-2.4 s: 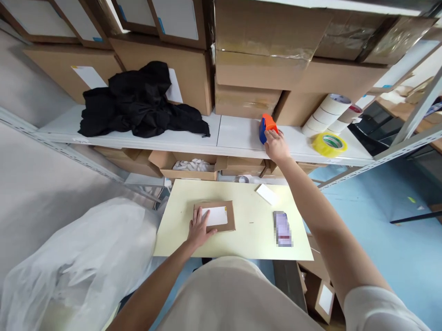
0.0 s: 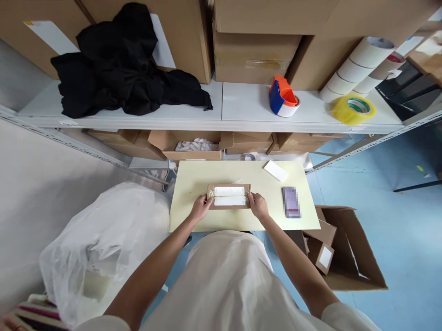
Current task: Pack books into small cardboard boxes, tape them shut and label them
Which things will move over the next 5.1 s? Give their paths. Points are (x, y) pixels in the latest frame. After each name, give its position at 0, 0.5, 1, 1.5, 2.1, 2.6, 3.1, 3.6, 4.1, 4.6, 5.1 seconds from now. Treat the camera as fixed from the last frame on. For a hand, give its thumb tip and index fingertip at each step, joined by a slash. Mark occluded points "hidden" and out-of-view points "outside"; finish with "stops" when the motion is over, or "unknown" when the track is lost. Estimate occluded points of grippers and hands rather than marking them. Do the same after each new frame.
white adhesive label: hidden hidden hidden hidden hidden (272, 158) (260, 162) (261, 167) (256, 162) (258, 172) (246, 186)
left hand: (212, 198)/(211, 201) (209, 196)/(204, 188) (248, 184)/(245, 176) (263, 178)/(260, 174) (268, 170)/(268, 170) (271, 165)/(271, 165) (262, 157)/(259, 148) (265, 161)/(263, 165) (257, 154)/(255, 158) (255, 168)/(252, 171) (243, 196)/(243, 195)
right hand: (250, 194)/(248, 200) (253, 191)/(252, 189) (271, 176)/(272, 170) (276, 181)/(270, 179) (278, 173)/(275, 175) (278, 166)/(279, 159) (276, 165)/(273, 166) (275, 166)/(272, 167) (275, 170)/(275, 162) (272, 166)/(269, 161) (242, 204)/(236, 196)

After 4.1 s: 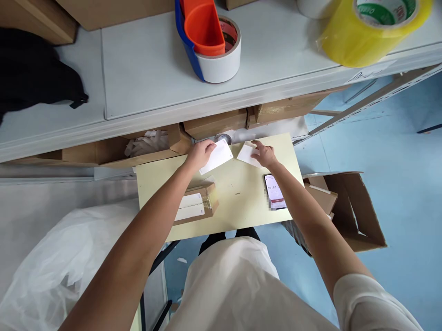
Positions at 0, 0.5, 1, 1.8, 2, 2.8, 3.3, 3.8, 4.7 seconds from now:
white adhesive label: (217, 156) (202, 188) (157, 242) (123, 284) (122, 283) (106, 295) (124, 285) (149, 246) (179, 231)
white label backing paper: hidden hidden hidden hidden hidden hidden (121, 293) (122, 238) hidden
left hand: (215, 146)/(216, 150) (193, 187)/(197, 187) (151, 263)/(165, 249) (116, 308)/(132, 292) (115, 304)/(133, 290) (109, 313)/(125, 306) (112, 297)/(119, 295) (97, 237)/(101, 238) unknown
right hand: (253, 155)/(252, 144) (218, 178)/(221, 165) (155, 273)/(146, 261) (142, 297)/(124, 297) (139, 296)/(120, 296) (109, 323)/(114, 309) (127, 301)/(140, 295) (162, 261)/(175, 254) (186, 251)/(192, 249)

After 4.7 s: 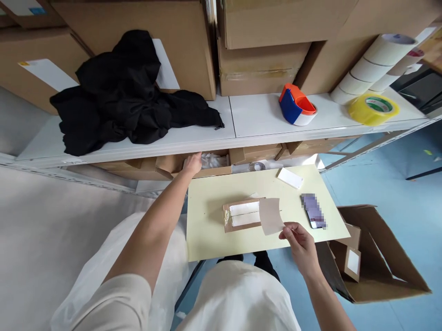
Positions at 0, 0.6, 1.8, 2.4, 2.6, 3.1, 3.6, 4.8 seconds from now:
white adhesive label: (271, 216) (262, 221) (256, 233) (247, 212) (247, 212) (246, 212) (246, 209) (244, 206)
right hand: (285, 228)/(283, 231) (280, 226)/(277, 230) (274, 229)/(272, 231) (261, 209)/(262, 204) (261, 209)/(263, 203) (260, 209)/(261, 200) (249, 229)/(248, 209) (262, 217)/(264, 208)

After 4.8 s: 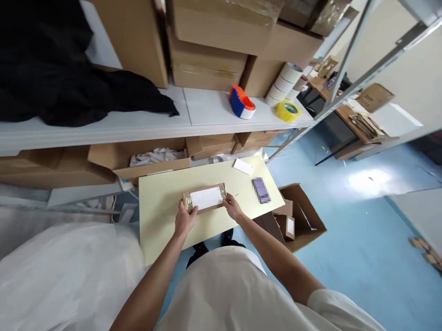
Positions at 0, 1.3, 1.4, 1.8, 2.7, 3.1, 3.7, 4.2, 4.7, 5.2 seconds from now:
orange and blue tape dispenser: (239, 101) (239, 101) (239, 101) (239, 101) (239, 101) (239, 101) (240, 101) (239, 133) (230, 182) (223, 194)
nearly empty white tape roll: (247, 110) (247, 110) (247, 110) (247, 110) (247, 110) (247, 110) (245, 112) (255, 139) (245, 191) (238, 205)
small cardboard box: (205, 199) (317, 228) (319, 226) (291, 228) stops
white adhesive label: (206, 198) (318, 228) (320, 225) (291, 227) stops
left hand: (197, 207)/(183, 200) (333, 219)/(325, 207) (333, 219)/(327, 208) (291, 208)/(288, 203) (236, 217)/(230, 212) (233, 190)/(228, 181) (244, 102)/(236, 106) (246, 142)/(239, 134) (247, 199)/(245, 197) (241, 208)/(240, 208)

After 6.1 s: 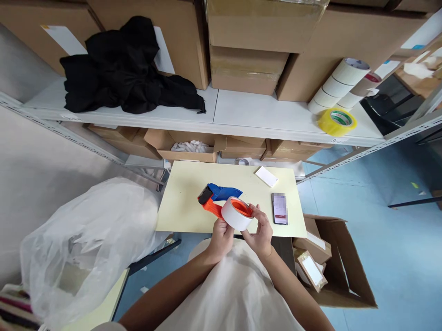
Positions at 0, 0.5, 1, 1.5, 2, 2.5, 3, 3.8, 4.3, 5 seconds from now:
orange and blue tape dispenser: (215, 200) (220, 202) (223, 202) (227, 201) (223, 193) (231, 193) (232, 187) (248, 192) (244, 206) (242, 205)
nearly empty white tape roll: (237, 213) (240, 215) (241, 213) (251, 201) (270, 181) (259, 170) hidden hidden hidden hidden
left hand: (239, 218)/(243, 216) (242, 221)/(244, 229) (242, 219)/(240, 228) (238, 217)/(238, 224) (233, 205)/(231, 209) (233, 203)/(230, 208) (231, 194)/(234, 194) (239, 197)/(237, 193) unknown
right hand: (242, 226)/(251, 214) (245, 232)/(252, 212) (245, 228)/(252, 210) (250, 212)/(254, 206) (265, 195)/(273, 187) (260, 179)/(256, 170) (249, 176)/(247, 163) (255, 196)/(255, 185) (244, 212)/(250, 207) (247, 211)/(255, 209)

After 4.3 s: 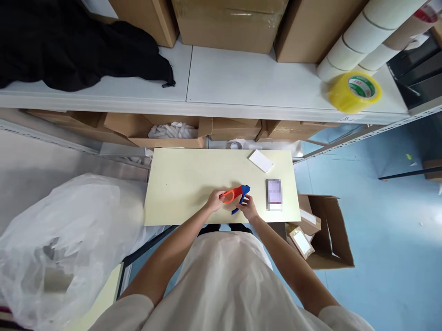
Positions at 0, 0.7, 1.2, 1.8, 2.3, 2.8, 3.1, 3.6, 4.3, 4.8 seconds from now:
yellow tape roll: (354, 92) (354, 92) (354, 92) (370, 83) (230, 187) (189, 226) (191, 227) (199, 234) (197, 230) (198, 227)
right hand: (236, 204)/(243, 197) (240, 202)/(248, 198) (338, 134)/(345, 119) (359, 106)/(360, 94) (256, 205)/(254, 190) (208, 228)/(208, 225) (212, 228)/(212, 225) (222, 218)/(223, 214) (221, 208)/(216, 204) (216, 206)/(213, 182)

